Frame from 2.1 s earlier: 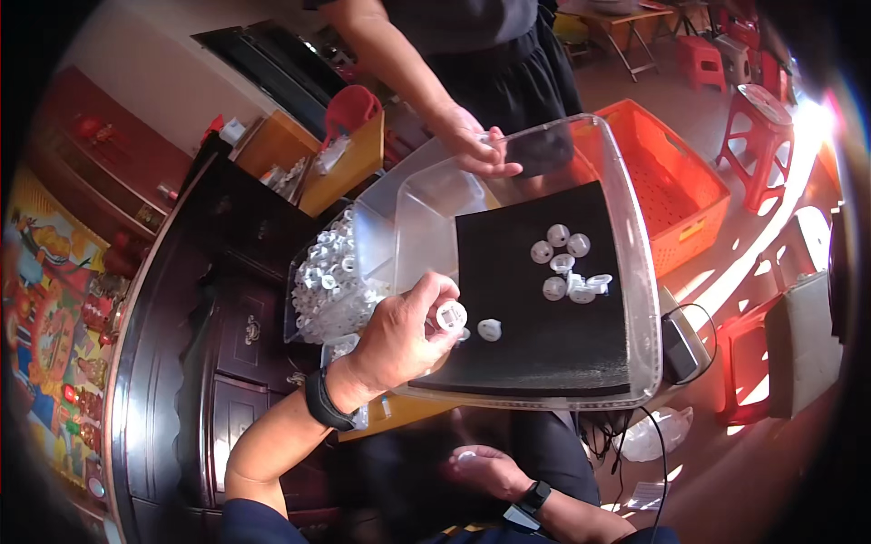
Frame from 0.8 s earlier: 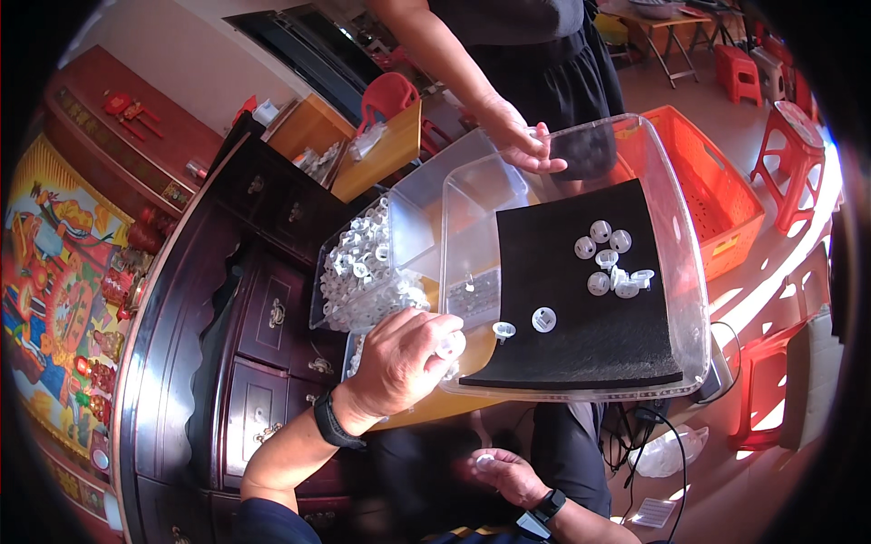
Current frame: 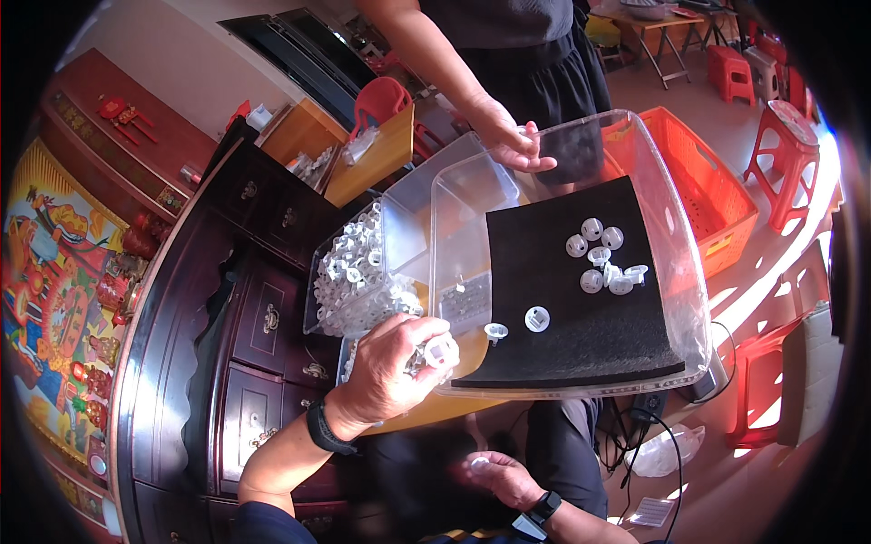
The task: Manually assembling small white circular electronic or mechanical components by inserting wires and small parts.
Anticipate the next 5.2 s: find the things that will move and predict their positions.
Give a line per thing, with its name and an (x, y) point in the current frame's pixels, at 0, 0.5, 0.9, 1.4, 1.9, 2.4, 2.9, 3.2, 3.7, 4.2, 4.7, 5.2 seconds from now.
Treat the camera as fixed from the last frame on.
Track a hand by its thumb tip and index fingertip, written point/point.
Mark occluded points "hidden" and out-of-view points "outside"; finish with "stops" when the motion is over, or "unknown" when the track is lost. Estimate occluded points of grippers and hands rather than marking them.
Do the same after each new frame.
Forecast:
white round plastic cap: (441, 352) (425, 362) (400, 382) (384, 389) (386, 390) (394, 386) (399, 390) (396, 390) (396, 390) (376, 377) (390, 411) (394, 424)
white round plastic cap: (478, 464) (479, 463) (479, 465) (479, 465) (477, 464) (478, 465) (479, 466) (478, 466) (478, 466) (487, 397) hidden hidden
left hand: (449, 356)/(441, 329) (435, 372)/(422, 336) (410, 383)/(402, 363) (395, 389)/(381, 365) (395, 395)/(387, 369) (400, 395)/(404, 370) (404, 396)/(405, 372) (400, 392)/(402, 371) (401, 391)/(401, 372) (371, 379)/(388, 368) (402, 421)/(387, 393) (398, 423)/(387, 406)
right hand: (477, 464)/(470, 458) (477, 465)/(469, 458) (476, 465)/(468, 458) (476, 464)/(468, 458) (474, 466)/(467, 459) (474, 466)/(468, 458) (475, 463)/(467, 458) (475, 463)/(467, 459) (475, 463)/(468, 458) (494, 395)/(482, 389) (489, 362)/(481, 352) (488, 346)/(475, 331)

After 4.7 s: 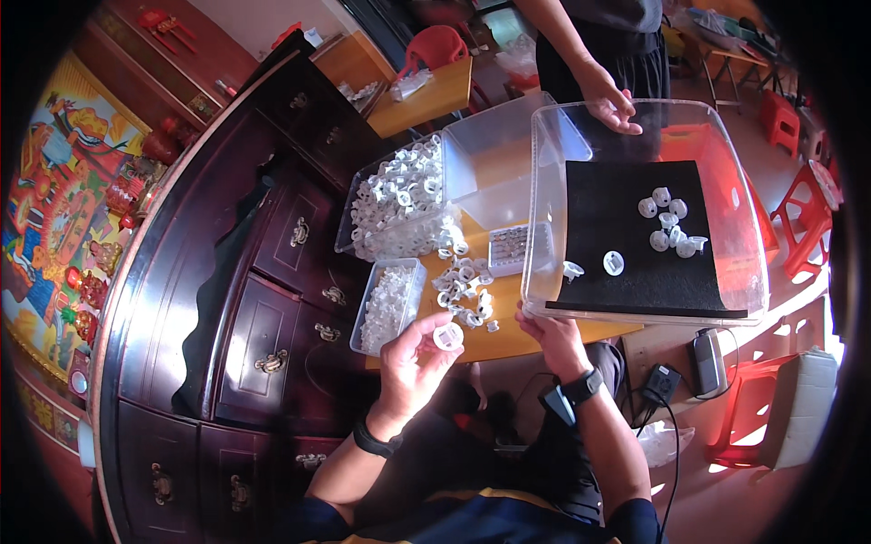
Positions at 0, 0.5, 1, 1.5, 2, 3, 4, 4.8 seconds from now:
left hand: (458, 349)/(449, 316) (452, 351)/(449, 329) (446, 340)/(440, 319) (449, 340)/(441, 320) (449, 334)/(443, 323) (462, 352)/(454, 337) (402, 408)/(385, 402) (467, 416)/(464, 415)
right hand: (535, 310)/(528, 298) (533, 295)/(524, 277) (523, 301)/(512, 280) (520, 304)/(510, 289) (523, 303)/(514, 287) (532, 303)/(533, 286) (553, 398)/(551, 394) (568, 393)/(566, 396)

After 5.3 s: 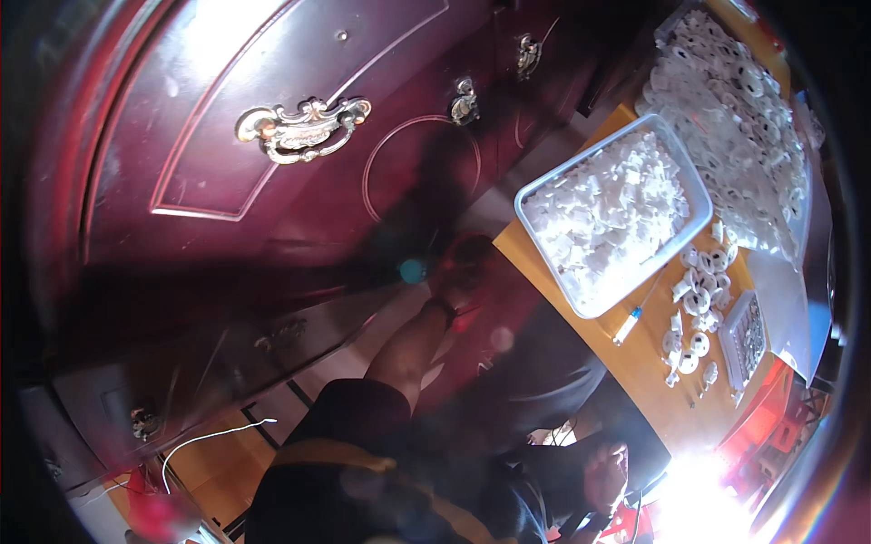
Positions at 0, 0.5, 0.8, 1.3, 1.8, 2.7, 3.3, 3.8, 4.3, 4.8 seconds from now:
dark glasses case: hidden hidden hidden hidden hidden (487, 294) (575, 461) (570, 483) (576, 487) (537, 458)
left hand: (481, 279)/(487, 263) (506, 274)/(509, 264) (498, 290)/(500, 279) (490, 308)/(491, 295) (496, 304)/(496, 289) (496, 315)/(489, 272) (576, 472)/(569, 438) (585, 456)/(602, 446) (554, 480)/(563, 481) (530, 456)/(536, 461)
right hand: (621, 461)/(615, 455) (624, 464)/(619, 462) (623, 474)/(617, 475) (624, 471)/(618, 475) (623, 470)/(619, 470) (624, 465)/(616, 463) (557, 491)/(568, 463) (575, 506)/(561, 472) (575, 512)/(571, 479) (556, 501)/(549, 470)

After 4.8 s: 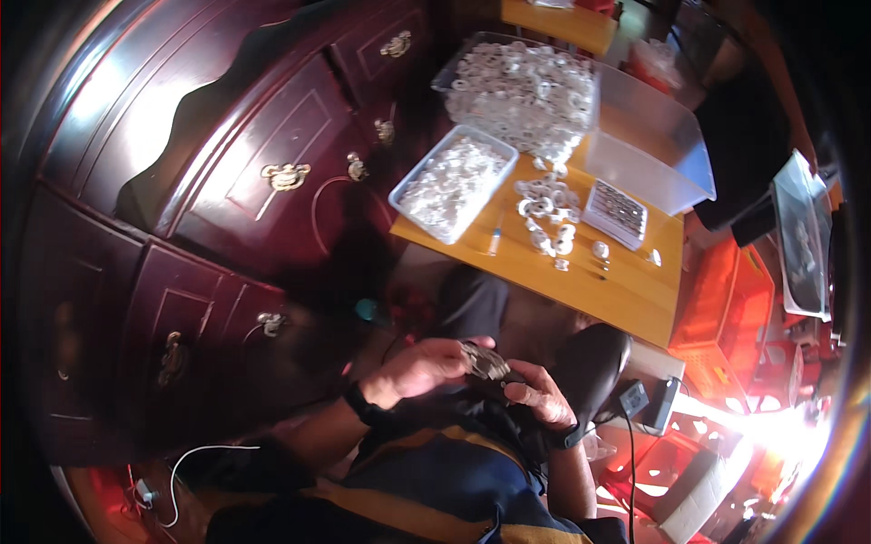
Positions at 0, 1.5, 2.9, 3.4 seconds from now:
dark glasses case: (470, 360) (384, 291) hidden hidden
thin-framed reading glasses: (490, 364) (513, 378) (528, 360) (531, 380)
left hand: (461, 359)/(470, 362) (391, 290)/(391, 288) (498, 367)/(493, 359) (493, 346)/(487, 349)
right hand: (511, 388)/(496, 378) (527, 362)/(521, 359) (550, 350)/(545, 343) (553, 373)/(553, 373)

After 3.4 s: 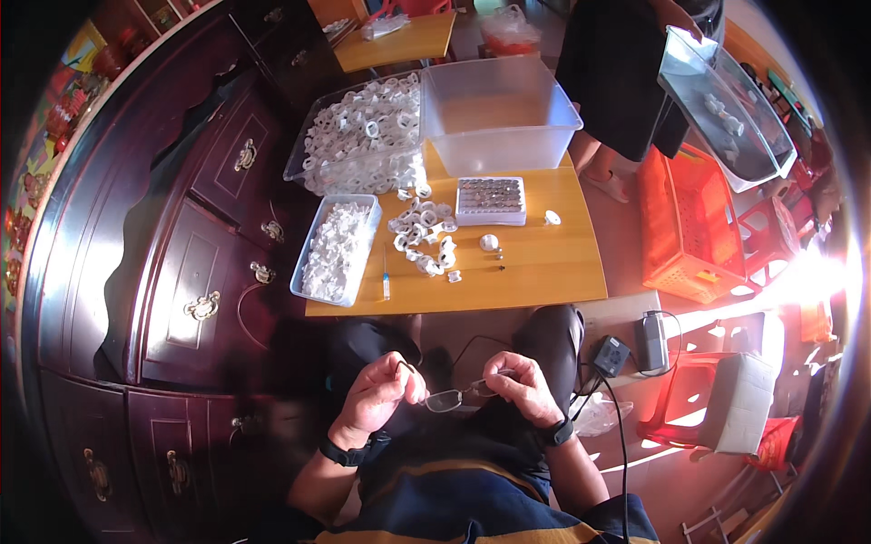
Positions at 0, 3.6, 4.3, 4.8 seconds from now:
right hand: (491, 378)/(492, 378) (551, 423)/(542, 416) (590, 408)/(582, 397) (518, 292)/(492, 285)

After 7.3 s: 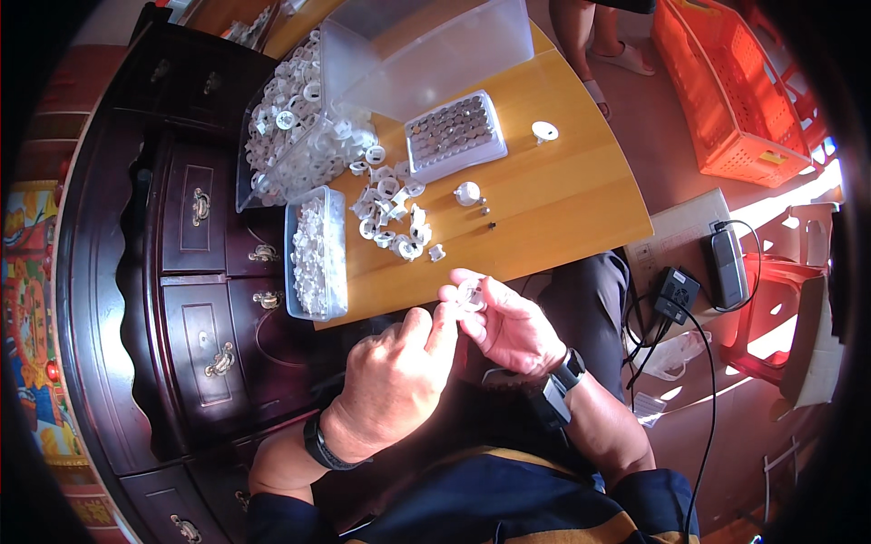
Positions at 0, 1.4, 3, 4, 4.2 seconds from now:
white round plastic cap: (471, 295) (476, 287) (476, 295) (472, 277) (472, 277)
small blue and white screwdriver: (446, 311) (354, 284) hidden hidden hidden
left hand: (431, 337)/(449, 306) (369, 273)/(359, 265) (410, 262)/(409, 252) (427, 283)/(429, 271) (428, 285)/(429, 273)

